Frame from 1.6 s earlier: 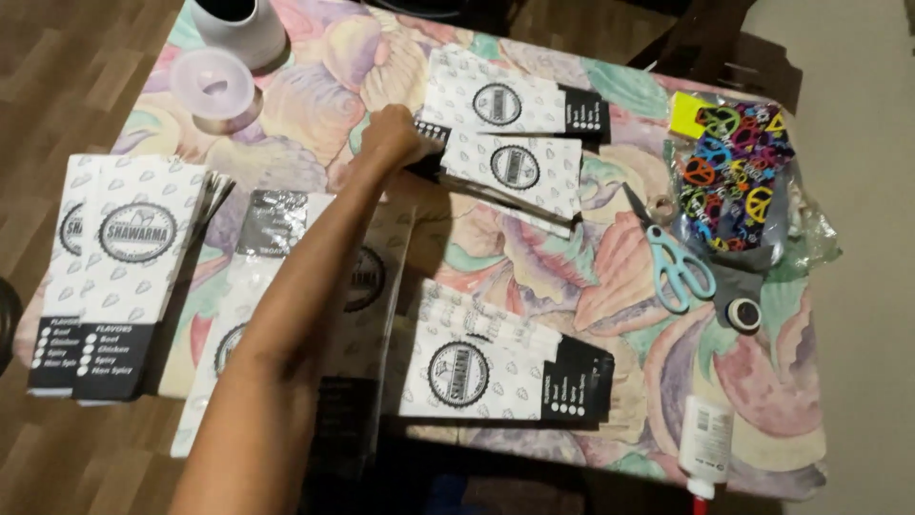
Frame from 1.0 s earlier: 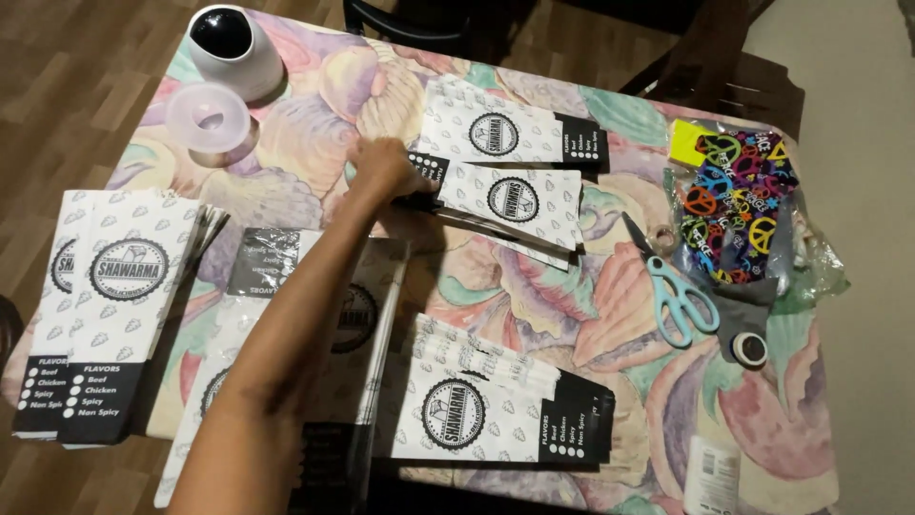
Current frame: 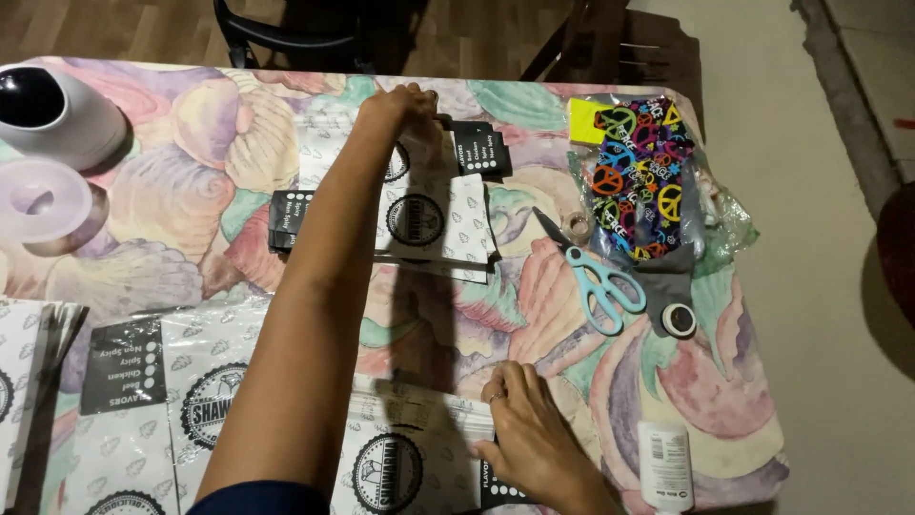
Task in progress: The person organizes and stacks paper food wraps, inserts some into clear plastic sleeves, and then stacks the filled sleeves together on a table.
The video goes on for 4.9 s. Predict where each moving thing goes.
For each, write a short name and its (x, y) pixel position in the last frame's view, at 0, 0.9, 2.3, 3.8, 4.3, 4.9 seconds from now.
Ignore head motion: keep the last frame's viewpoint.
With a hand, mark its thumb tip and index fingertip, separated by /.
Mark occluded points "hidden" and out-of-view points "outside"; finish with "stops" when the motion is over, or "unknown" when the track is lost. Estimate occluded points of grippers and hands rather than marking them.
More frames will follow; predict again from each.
thick stack of shawarma paper wraps: (422, 458) (422, 458) (540, 344) (549, 306) (550, 330) (527, 414)
left hand: (437, 166)/(432, 102) (424, 166)/(426, 133) (528, 395)/(515, 314) (547, 471)/(469, 320) (523, 440)/(478, 319) (526, 501)/(461, 365)
right hand: (470, 450)/(487, 401) (475, 455)/(479, 401) (535, 403)/(576, 397) (530, 354)/(555, 353) (529, 353)/(538, 349) (493, 346)/(519, 314)

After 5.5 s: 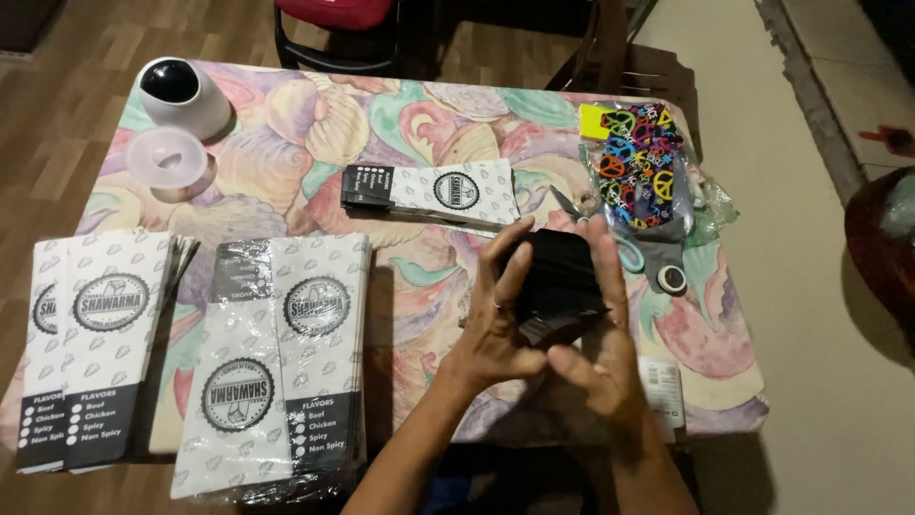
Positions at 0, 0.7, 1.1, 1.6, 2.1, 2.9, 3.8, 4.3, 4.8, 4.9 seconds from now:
thick stack of shawarma paper wraps: (552, 289) (562, 279) (572, 276) (571, 278) (573, 273) (550, 251) (547, 286) (546, 275) stops
left hand: (574, 327)/(527, 241) (578, 333)/(531, 212) (582, 319)/(536, 209) (563, 320)/(543, 208) (561, 313)/(542, 207) (530, 299)/(510, 251) (518, 324)/(509, 259) (535, 330)/(504, 250) (527, 328)/(499, 230) (529, 324)/(498, 232)
right hand: (557, 356)/(622, 237) (540, 334)/(581, 239) (581, 322)/(640, 235) (600, 311)/(614, 316) (609, 295)/(653, 267) (548, 296)/(584, 262) (510, 313)/(510, 296) (513, 317)/(529, 316) (653, 315)/(644, 217) (620, 255)/(624, 218)

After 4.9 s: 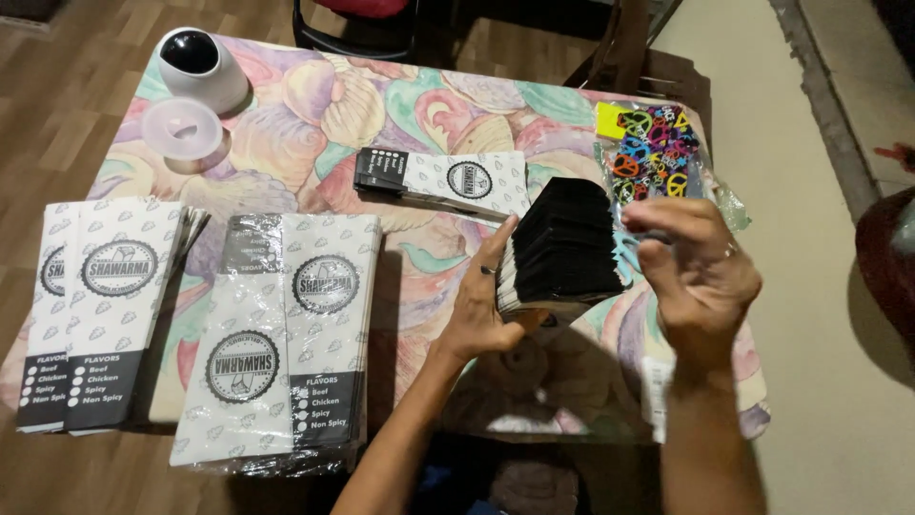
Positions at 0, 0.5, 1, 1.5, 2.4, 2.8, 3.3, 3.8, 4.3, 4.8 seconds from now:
thick stack of shawarma paper wraps: (560, 257) (557, 253) (555, 242) (558, 255) (559, 256) (559, 246) (543, 294) (537, 302) (512, 316) (528, 322)
left hand: (539, 313)/(514, 218) (531, 309)/(516, 220) (537, 297)/(511, 208) (533, 312)/(518, 214) (530, 316)/(512, 228) (521, 294)/(517, 246) (537, 309)/(518, 274) (531, 303)/(516, 288) (526, 337)/(505, 313) (539, 354)/(519, 308)
right hand: (640, 242)/(645, 206) (606, 199)/(608, 202) (619, 202)/(597, 196) (608, 225)/(584, 210) (542, 318)/(567, 284) (542, 286)/(571, 268) (572, 312)/(563, 290) (543, 306)/(558, 317) (530, 338)/(532, 320) (535, 329)/(542, 306)

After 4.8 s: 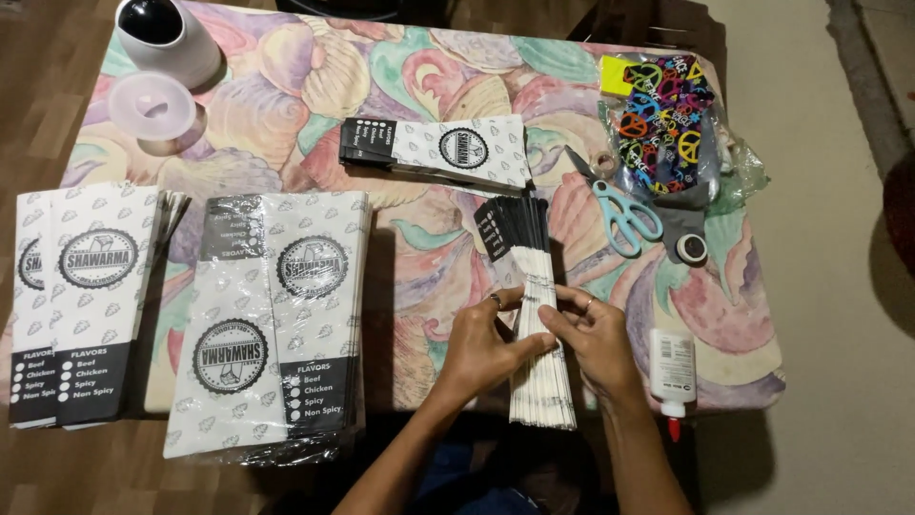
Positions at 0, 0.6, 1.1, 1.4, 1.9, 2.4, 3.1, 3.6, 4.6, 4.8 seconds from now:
thick stack of shawarma paper wraps: (532, 303) (526, 305) (547, 300) (547, 300) (557, 268) (549, 260) (553, 275) (543, 273) (495, 343) (501, 354)
left hand: (544, 337)/(522, 288) (534, 331)/(516, 289) (487, 320)/(495, 282) (495, 319)/(497, 280) (527, 307)/(516, 268) (513, 313)/(499, 253) (530, 333)/(493, 239) (517, 327)/(521, 272) (531, 276)/(499, 260) (499, 261)/(486, 245)
right hand: (540, 310)/(547, 286) (531, 305)/(539, 280) (591, 306)/(604, 271) (628, 307)/(646, 279) (553, 302)/(595, 253) (543, 324)/(555, 286) (534, 330)/(540, 325) (549, 322)/(552, 326) (519, 352)/(524, 352) (526, 366)/(540, 368)

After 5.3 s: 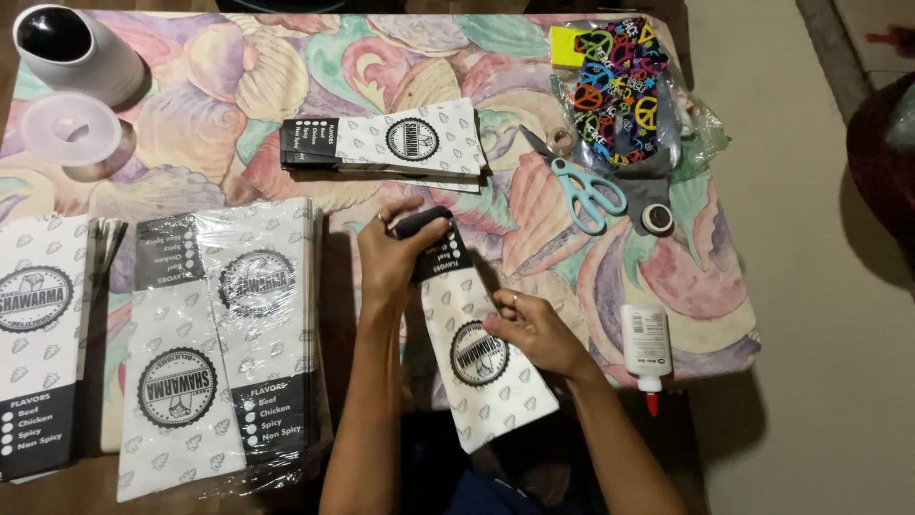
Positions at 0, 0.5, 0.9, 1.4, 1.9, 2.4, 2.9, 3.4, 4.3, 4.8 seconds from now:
thick stack of shawarma paper wraps: (469, 326) (470, 317) (445, 296) stops
clear plastic sleeve: hidden hidden hidden hidden (655, 130) (656, 129) (656, 126) (657, 116) (803, 212) (734, 235)
colorful peace-sign pouch: (618, 92) (618, 92) (618, 92) (596, 82) stops
left hand: (455, 224)/(423, 201) (456, 220)/(433, 187) (550, 185)/(553, 159) (635, 176)/(633, 174) (629, 188)/(623, 180) (634, 165)/(630, 161) (623, 159)/(621, 162) (641, 173)/(645, 116) (655, 166)/(666, 150) (546, 158)/(558, 183)
right hand: (482, 321)/(486, 319) (501, 288)/(520, 266) (635, 182)/(663, 154) (677, 169)/(689, 162) (686, 159)/(692, 144) (669, 152)/(704, 128) (646, 176)/(653, 166) (654, 153)/(662, 151) outside outside

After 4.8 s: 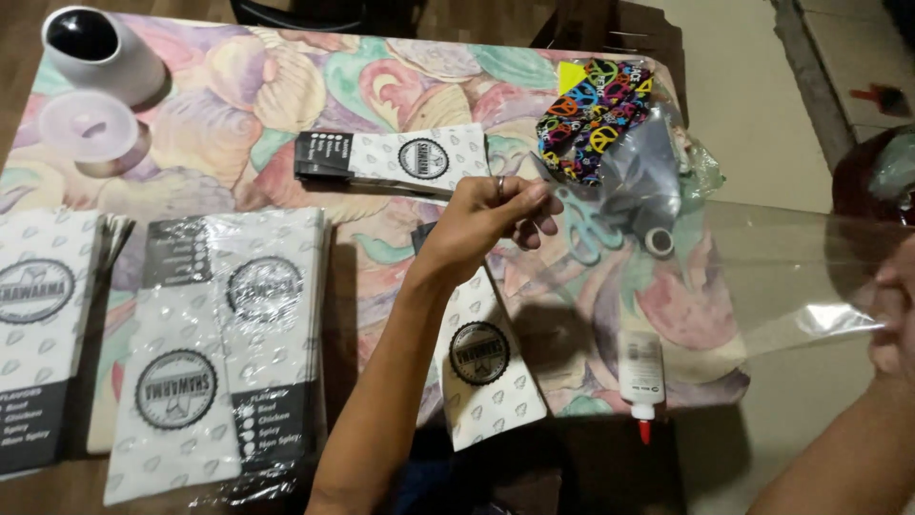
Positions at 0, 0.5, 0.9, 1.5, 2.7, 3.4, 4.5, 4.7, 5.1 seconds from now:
thick stack of shawarma paper wraps: (478, 336) (478, 336) (478, 336) (478, 336) (635, 269) (547, 297) (564, 355) (554, 372) (554, 374)
clear plastic sleeve: (722, 272) (563, 320) (546, 387) (396, 246) (371, 195) (362, 275) stops
left hand: (545, 188)/(555, 212) (525, 259)/(524, 267) (574, 343)/(554, 335) (273, 237)/(256, 243) (411, 254)/(425, 255) (490, 351)/(483, 285) (515, 391)/(515, 345) (515, 394)/(505, 390) (516, 410)/(508, 382)
right hand: (898, 247)/(891, 277) (651, 307)/(637, 318) (591, 344)/(590, 348) (499, 315)/(506, 290) (602, 300)/(635, 283) (517, 333)/(535, 326) (572, 382)/(571, 344) (558, 383)/(562, 366) (563, 383)/(568, 362)

